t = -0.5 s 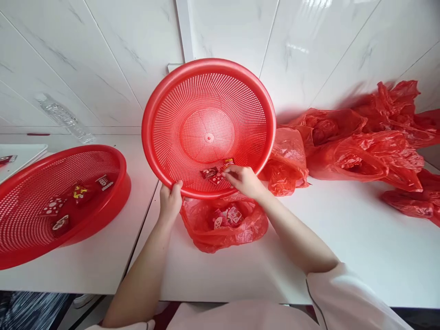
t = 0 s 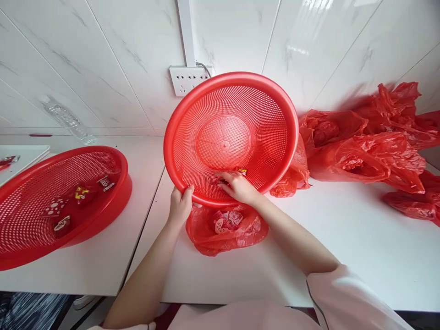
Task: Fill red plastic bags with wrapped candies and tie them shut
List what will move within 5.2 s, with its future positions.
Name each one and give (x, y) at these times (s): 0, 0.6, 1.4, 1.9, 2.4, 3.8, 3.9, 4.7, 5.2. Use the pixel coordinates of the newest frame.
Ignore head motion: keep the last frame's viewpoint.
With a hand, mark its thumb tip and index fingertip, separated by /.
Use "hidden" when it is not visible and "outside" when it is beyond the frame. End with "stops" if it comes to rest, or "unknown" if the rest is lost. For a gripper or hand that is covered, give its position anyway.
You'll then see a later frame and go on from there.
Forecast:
red plastic colander basket: (228, 141) (210, 141) (223, 144) (220, 140) (223, 144) (200, 144) (198, 150) (191, 158) hidden
red plastic colander basket: (62, 203) (62, 203) (62, 203) (62, 203) (62, 203) (62, 203) (62, 203) (31, 215) (111, 177)
dark red candy with white label: (221, 181) (229, 199) (233, 220) (233, 220) (233, 220) hidden hidden hidden hidden
red and gold wrapped candy: (241, 171) (230, 169) (231, 180) (229, 194) (210, 218) stops
red and gold wrapped candy: (81, 193) (81, 193) (81, 193) (81, 193) (81, 193) (81, 193) (81, 193) (69, 199) (138, 167)
brown candy packet with white lettering: (106, 183) (106, 183) (106, 183) (106, 183) (106, 183) (106, 183) (106, 183) (96, 188) (158, 167)
dark red candy with white label: (62, 224) (62, 224) (62, 224) (62, 224) (62, 224) (62, 224) (62, 224) (46, 235) (114, 185)
red candy packet with white dots: (55, 207) (55, 207) (55, 207) (55, 207) (55, 207) (55, 207) (55, 207) (37, 216) hidden
left hand: (194, 186)/(194, 190) (183, 182)/(183, 182) (186, 182)/(185, 185) (184, 181)/(182, 182) (187, 182)/(185, 182) (168, 180)/(171, 187) (166, 180)/(169, 188) (128, 188)/(112, 189) unknown
right hand: (219, 184)/(214, 173) (226, 191)/(222, 194) (230, 178)/(224, 172) (228, 189)/(220, 186) (224, 186)/(214, 180) (226, 207)/(220, 204) (225, 199)/(219, 196) (225, 177)/(226, 171) (203, 214)/(201, 203)

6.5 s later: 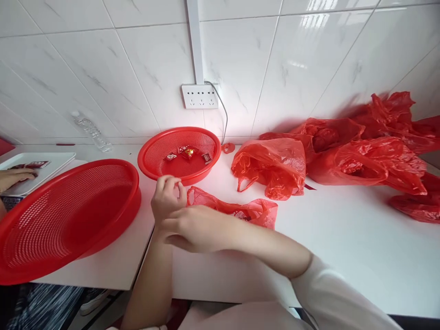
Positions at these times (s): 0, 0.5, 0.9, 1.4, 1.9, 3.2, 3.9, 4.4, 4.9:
red plastic bag: (237, 211) (235, 219) (240, 216) (242, 212) (251, 176) (261, 181) (273, 177) (257, 178) (254, 193)
left hand: (182, 186)/(181, 182) (198, 184)/(197, 190) (195, 158)/(198, 158) (200, 151)/(196, 129) (192, 127)/(190, 110) (242, 154)/(252, 157) (248, 173)/(269, 160) (225, 163)/(226, 156) (219, 199)/(218, 179)
right hand: (169, 239)/(164, 241) (279, 208)/(269, 214) (272, 200)/(270, 204) (283, 224)/(260, 176) (283, 128)/(278, 133) (267, 194)/(263, 196) (257, 160)/(245, 159) (279, 159)/(270, 153) (287, 177)/(279, 164)

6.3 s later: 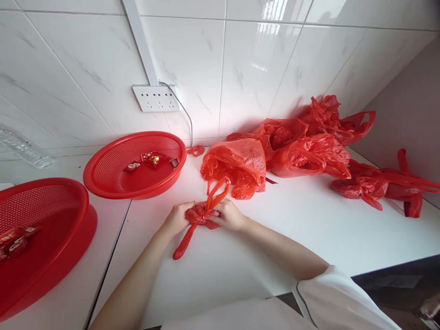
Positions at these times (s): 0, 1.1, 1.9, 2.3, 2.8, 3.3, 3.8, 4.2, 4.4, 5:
red plastic bag: (201, 215) (349, 196) stops
red plastic bag: hidden hidden (236, 177) (230, 180) (242, 164) (255, 193) (227, 226) (205, 242) (196, 227) (194, 259)
left hand: (200, 217)/(203, 210) (188, 205)/(192, 202) (192, 207)/(198, 203) (210, 204)/(205, 182) (214, 170)/(209, 164) (217, 165)/(205, 149) (220, 221)/(205, 218) (180, 225)/(169, 229) (157, 241)/(173, 197) (192, 239)/(199, 245)
right hand: (206, 218)/(201, 212) (260, 186)/(255, 183) (216, 166)/(212, 167) (210, 166)/(210, 173) (280, 132)/(274, 148) (315, 154)/(324, 156) (250, 182)/(245, 170) (237, 214)/(227, 223) (220, 201)/(233, 210) (209, 220)/(208, 223)

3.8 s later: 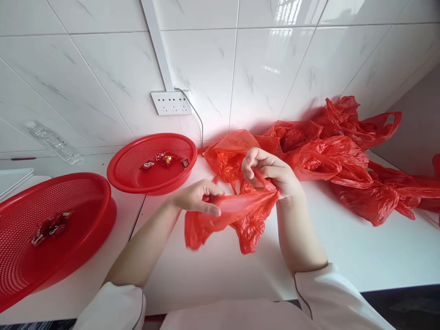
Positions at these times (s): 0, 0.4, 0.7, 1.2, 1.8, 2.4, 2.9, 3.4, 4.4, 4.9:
red plastic bag: (232, 214) (212, 234) (203, 220) (201, 251) (210, 219) (205, 219) (204, 219) (200, 213) (196, 217) (196, 217)
dark red candy with white label: (148, 165) (148, 165) (148, 165) (148, 165) (148, 165) (148, 165) (148, 165) (148, 165) (148, 165) (150, 153)
left hand: (227, 215)/(213, 213) (190, 219)/(180, 223) (169, 232)/(184, 193) (200, 233)/(206, 240) (202, 230)/(211, 229) (194, 225)/(196, 220) (190, 225)/(188, 217) (193, 217)/(198, 209) (171, 186)/(180, 198) (165, 194)/(175, 192)
right hand: (257, 180)/(252, 168) (243, 212)/(234, 219) (228, 198)/(240, 208) (216, 217)/(216, 220) (224, 217)/(214, 205) (230, 203)/(234, 203) (227, 224)/(226, 214) (220, 209)/(212, 208) (200, 186)/(193, 178) (206, 185)/(200, 182)

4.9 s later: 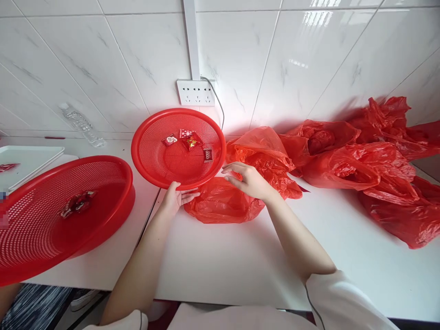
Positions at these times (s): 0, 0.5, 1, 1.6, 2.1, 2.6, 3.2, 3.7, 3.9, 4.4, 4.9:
red plastic colander basket: (179, 150) (201, 141) (217, 142) (203, 144) (194, 144) (219, 144) (199, 146) (206, 144) (214, 142) (198, 141) (191, 143)
red and gold wrapped candy: (192, 143) hidden hidden (228, 176) (230, 200) stops
brown candy packet with white lettering: (208, 155) hidden hidden (210, 181) (209, 177) (217, 183) (221, 198) (211, 206) stops
dark red candy with white label: (170, 140) (213, 166) (222, 167) (216, 169) (212, 166) (225, 172) (217, 168) (219, 169) (220, 170) (208, 175) (206, 174)
red candy packet with white dots: (185, 134) (224, 165) (236, 170) (229, 166) (223, 163) (239, 173) (228, 165) (229, 168) (230, 171) (215, 179) (212, 176)
small red wrapped candy: hidden hidden hidden hidden hidden hidden hidden hidden (235, 175) (226, 178) hidden
left hand: (183, 183)/(192, 182) (192, 188)/(194, 185) (199, 192)/(203, 185) (191, 188)/(194, 185) (189, 186)/(194, 184) (202, 192)/(205, 186) (192, 187)/(198, 184) (197, 189)/(201, 184) (199, 190)/(202, 184) (191, 185)/(195, 182) (187, 184)/(192, 182)
right hand: (229, 178)/(223, 175) (231, 174)/(226, 168) (220, 191)/(214, 174) (234, 168)/(229, 168) (229, 184)/(227, 186) (220, 193)/(213, 184) (225, 195)/(223, 194) (232, 176)/(231, 174) (229, 188)/(231, 176) (228, 186)/(222, 179) (231, 186)/(225, 184)

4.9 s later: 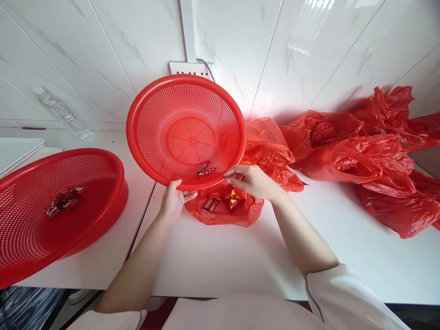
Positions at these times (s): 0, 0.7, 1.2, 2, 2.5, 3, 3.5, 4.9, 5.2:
red plastic colander basket: (187, 135) (224, 147) (193, 134) (221, 133) (188, 131) (184, 137) (201, 128) outside outside
dark red candy with white label: (204, 169) (222, 184) (227, 182) (213, 199) (204, 210) stops
red candy packet with white dots: (210, 171) (220, 190) (209, 170) (218, 180) (230, 181) (213, 207) stops
left hand: (183, 179)/(189, 177) (201, 189)/(207, 184) (185, 180)/(192, 177) (196, 185)/(201, 178) (180, 178)/(185, 174) (175, 178)/(181, 174) (175, 178)/(175, 179) unknown
right hand: (231, 181)/(224, 179) (225, 185)/(214, 178) (230, 187)/(221, 181) (218, 195)/(214, 179) (229, 177)/(222, 167) (230, 174)/(228, 155) (234, 166)/(237, 157) (117, 236)/(116, 217) (112, 227)/(110, 212)

